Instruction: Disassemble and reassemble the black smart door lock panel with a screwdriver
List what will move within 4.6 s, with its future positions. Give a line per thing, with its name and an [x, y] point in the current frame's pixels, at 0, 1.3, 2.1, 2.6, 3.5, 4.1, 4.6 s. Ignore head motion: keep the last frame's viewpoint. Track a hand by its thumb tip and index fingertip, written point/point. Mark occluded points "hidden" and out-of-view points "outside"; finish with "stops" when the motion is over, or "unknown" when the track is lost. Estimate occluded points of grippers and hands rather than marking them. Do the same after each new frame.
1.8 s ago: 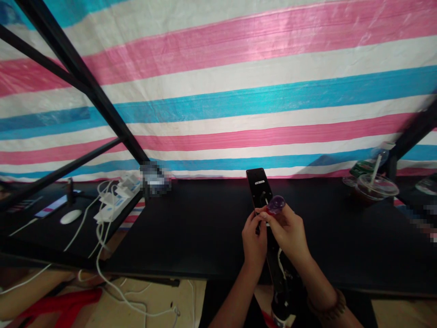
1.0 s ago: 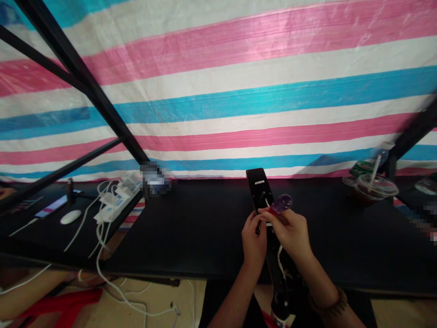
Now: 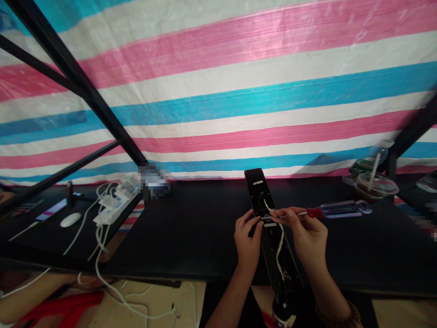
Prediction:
screwdriver with purple and red handle: [314, 212] [343, 233] [336, 232] [294, 155] [269, 153] stops
black smart lock panel body: [272, 239] [272, 239] [272, 239] [270, 231] stops
left hand: [259, 223]/[261, 219] [230, 226]/[232, 222] [228, 225]/[231, 222] [258, 226]/[251, 217] [258, 232]/[253, 220] stops
right hand: [286, 211]/[285, 214] [331, 226]/[319, 230] [325, 227]/[316, 234] [284, 153]/[276, 162] [263, 154]/[261, 163] [262, 158]/[265, 160] [262, 156]/[263, 158]

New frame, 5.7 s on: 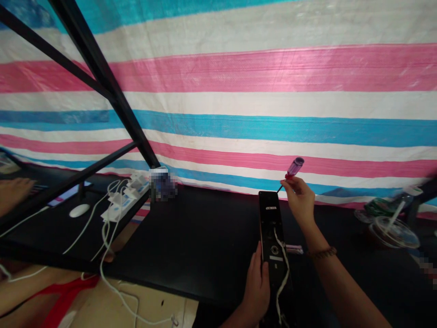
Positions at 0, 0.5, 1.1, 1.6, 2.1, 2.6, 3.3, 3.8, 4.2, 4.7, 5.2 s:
screwdriver with purple and red handle: [288, 178] [289, 180] [287, 180] [285, 181] [287, 181] [289, 180] [343, 198] [333, 227] [332, 198] [310, 189] [305, 188]
left hand: [264, 262]/[260, 244] [264, 262]/[260, 244] [265, 261]/[260, 244] [264, 260]/[260, 243] [264, 260]/[260, 243] [265, 261]/[261, 243] [257, 246]/[256, 238] [271, 234]/[269, 229] [269, 243]/[265, 233] [267, 256]/[263, 238] [268, 257]/[263, 238]
right hand: [283, 183]/[284, 180] [283, 184]/[281, 182] [281, 183]/[282, 182] [280, 183]/[280, 186] [281, 184]/[280, 186] [283, 184]/[281, 184] [321, 199]/[317, 195] [320, 229]/[320, 225] [321, 197]/[313, 198] [301, 188]/[295, 188] [297, 189]/[291, 189]

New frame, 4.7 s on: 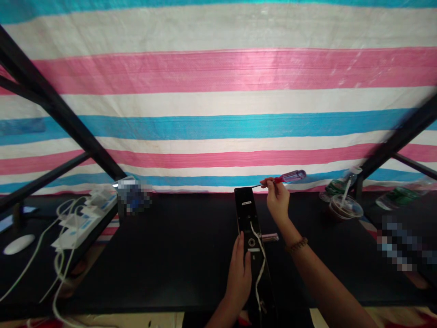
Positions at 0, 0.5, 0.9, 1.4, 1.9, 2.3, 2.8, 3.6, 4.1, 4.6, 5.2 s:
screwdriver with purple and red handle: [276, 181] [272, 181] [273, 180] [265, 180] [258, 179] [265, 179] [285, 215] [312, 239] [315, 244] [310, 242] [303, 239]
left hand: [246, 251]/[242, 234] [246, 252]/[242, 234] [246, 251]/[242, 234] [246, 252]/[243, 235] [246, 253]/[243, 235] [247, 253]/[243, 235] [235, 235]/[235, 227] [201, 238]/[200, 233] [145, 196]/[137, 187] [235, 234]/[235, 222] [248, 218]/[253, 215]
right hand: [269, 182]/[265, 182] [265, 183]/[261, 183] [266, 182]/[261, 182] [257, 183]/[254, 183] [252, 183]/[250, 183] [258, 182]/[256, 181] [279, 216]/[276, 213] [303, 236]/[301, 236] [307, 243]/[303, 242] unknown

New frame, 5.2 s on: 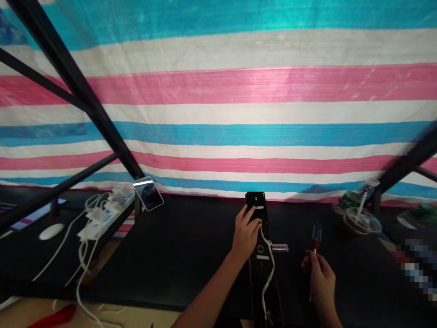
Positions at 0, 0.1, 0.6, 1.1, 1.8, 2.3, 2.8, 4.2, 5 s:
screwdriver with purple and red handle: [315, 251] [318, 252] [349, 258] [395, 268] [327, 239] [317, 234] [297, 239] [259, 240] [251, 235]
black back cover plate: [263, 257] [264, 256] [281, 260] [411, 268] [328, 263] [325, 262] [318, 257] stops
small metal plate with hole: hidden hidden hidden hidden [262, 253] [239, 265] [237, 274] [233, 276] [233, 276]
left hand: [258, 224]/[263, 222] [260, 228]/[266, 224] [276, 265]/[278, 246] [276, 258]/[283, 253] [258, 251]/[264, 244] [238, 263]/[241, 256] [232, 264]/[234, 255] [252, 216]/[255, 217] [258, 275]/[250, 255]
right hand: [311, 252]/[307, 254] [313, 253]/[309, 253] [279, 287]/[278, 270] [368, 284]/[358, 279] [318, 242]/[317, 244] [313, 239]/[318, 242] [288, 243]/[288, 244] [258, 240]/[252, 238] [254, 237]/[250, 239]

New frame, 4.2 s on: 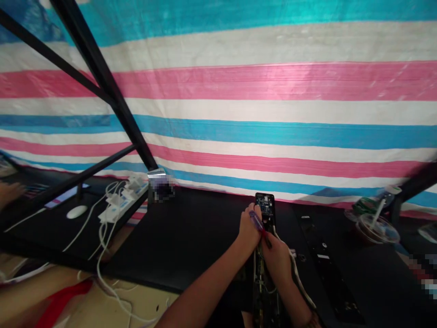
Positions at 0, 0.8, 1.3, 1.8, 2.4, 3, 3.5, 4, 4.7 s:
screwdriver with purple and red handle: [265, 237] [256, 231] [254, 219] [264, 214] [273, 206] [307, 211] [292, 239] [291, 250] [291, 245]
white connector cable: [297, 275] [297, 275] [294, 275] [292, 276] [310, 272] [320, 271] [318, 265] [316, 259] [316, 259]
left hand: [259, 213]/[261, 214] [262, 271]/[254, 251] [261, 271]/[255, 252] [262, 270]/[254, 250] [260, 270]/[254, 250] [260, 264]/[253, 246] [199, 205]/[195, 199] [174, 182]/[166, 177] [253, 255]/[247, 243]
right hand: [263, 237]/[258, 235] [259, 234]/[255, 236] [257, 221]/[255, 220] [272, 223]/[270, 219] [279, 210]/[278, 212] [299, 216]/[299, 217] [293, 242]/[289, 240] [291, 257]/[289, 248] [294, 257]/[291, 248]

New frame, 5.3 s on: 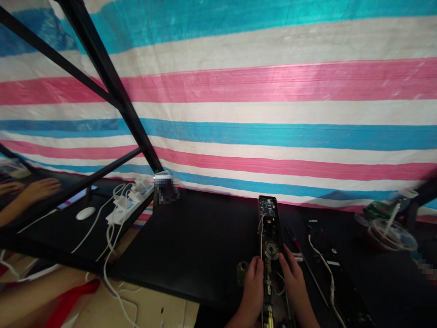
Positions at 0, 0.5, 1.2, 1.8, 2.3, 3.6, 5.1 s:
left hand: [261, 257]/[267, 258] [217, 215]/[220, 219] [207, 193]/[208, 193] [262, 255]/[261, 245] [263, 256]/[261, 247] [182, 182]/[177, 181] [260, 259]/[267, 243]
right hand: [281, 254]/[279, 246] [279, 254]/[276, 242] [281, 252]/[278, 243] [278, 254]/[275, 245] [277, 254]/[273, 244] [291, 275]/[287, 255] [294, 273]/[291, 253]

